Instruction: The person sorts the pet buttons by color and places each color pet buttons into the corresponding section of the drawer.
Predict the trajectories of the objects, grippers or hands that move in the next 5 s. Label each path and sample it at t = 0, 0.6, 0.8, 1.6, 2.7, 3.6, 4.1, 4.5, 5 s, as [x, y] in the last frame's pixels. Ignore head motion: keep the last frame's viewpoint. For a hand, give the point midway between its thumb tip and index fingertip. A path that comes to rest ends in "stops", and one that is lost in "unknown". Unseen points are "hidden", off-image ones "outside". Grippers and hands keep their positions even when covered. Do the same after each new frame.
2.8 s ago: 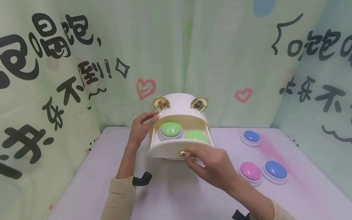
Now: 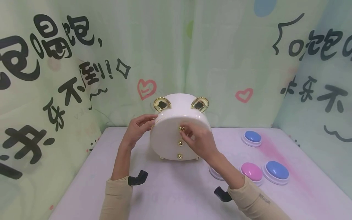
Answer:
white rectangular drawer with gold knob: [180, 142] [180, 142] [180, 142] [180, 142] [180, 143] [181, 147] [182, 150] [182, 153] [182, 155]
right hand: [185, 129] [186, 132] [187, 131] [187, 132] [185, 144] [185, 153] [187, 160] [187, 164] [186, 168]

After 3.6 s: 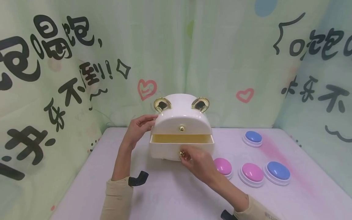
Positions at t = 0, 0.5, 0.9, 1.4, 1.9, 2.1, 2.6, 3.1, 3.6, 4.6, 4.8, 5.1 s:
white rectangular drawer with gold knob: [181, 148] [182, 151] [183, 153] stops
right hand: [186, 153] [187, 161] [188, 165] [187, 169] [186, 169] [190, 167] [211, 146] [228, 132] [237, 130] [251, 144] [258, 147] [263, 148]

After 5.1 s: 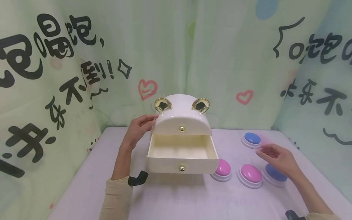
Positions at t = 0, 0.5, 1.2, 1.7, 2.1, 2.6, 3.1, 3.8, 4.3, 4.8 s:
blue pet button: [275, 174] [275, 174] [275, 173] [275, 173] [276, 167] [273, 155] [264, 149] [256, 148] [242, 154] [233, 155]
right hand: [262, 150] [265, 161] [269, 168] [268, 169] [271, 160] [268, 148] [260, 145] [251, 145] [238, 153] [227, 152]

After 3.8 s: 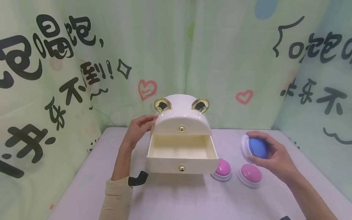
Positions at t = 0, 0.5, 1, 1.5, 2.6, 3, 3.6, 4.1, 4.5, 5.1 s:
blue pet button: [255, 148] [242, 153] [233, 154] [224, 152] [205, 146] [200, 147] [197, 152] stops
right hand: [251, 145] [238, 153] [227, 152] [218, 151] [201, 145] [195, 146] [194, 146] [195, 145] [198, 142] [208, 137]

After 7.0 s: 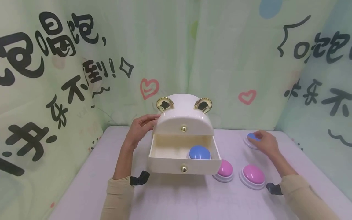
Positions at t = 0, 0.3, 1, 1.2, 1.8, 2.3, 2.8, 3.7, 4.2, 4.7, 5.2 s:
blue pet button: [252, 139] [254, 139] [254, 139] [254, 140] [253, 139] [253, 139] [254, 137] [256, 136] [253, 134] [251, 134] [251, 131]
right hand: [255, 135] [259, 136] [258, 137] [255, 138] [254, 138] [253, 137] [254, 134] [256, 132] [254, 131] [251, 131] [251, 128]

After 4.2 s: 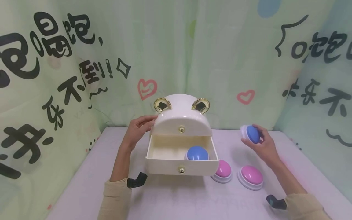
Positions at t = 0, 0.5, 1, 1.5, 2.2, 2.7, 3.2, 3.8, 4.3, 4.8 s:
blue pet button: [251, 134] [248, 135] [247, 132] [243, 130] [225, 138] [214, 143] [200, 149] [189, 150] [183, 147] [178, 148]
right hand: [252, 131] [249, 131] [249, 129] [245, 129] [227, 140] [216, 144] [202, 151] [189, 151] [183, 148] [177, 147]

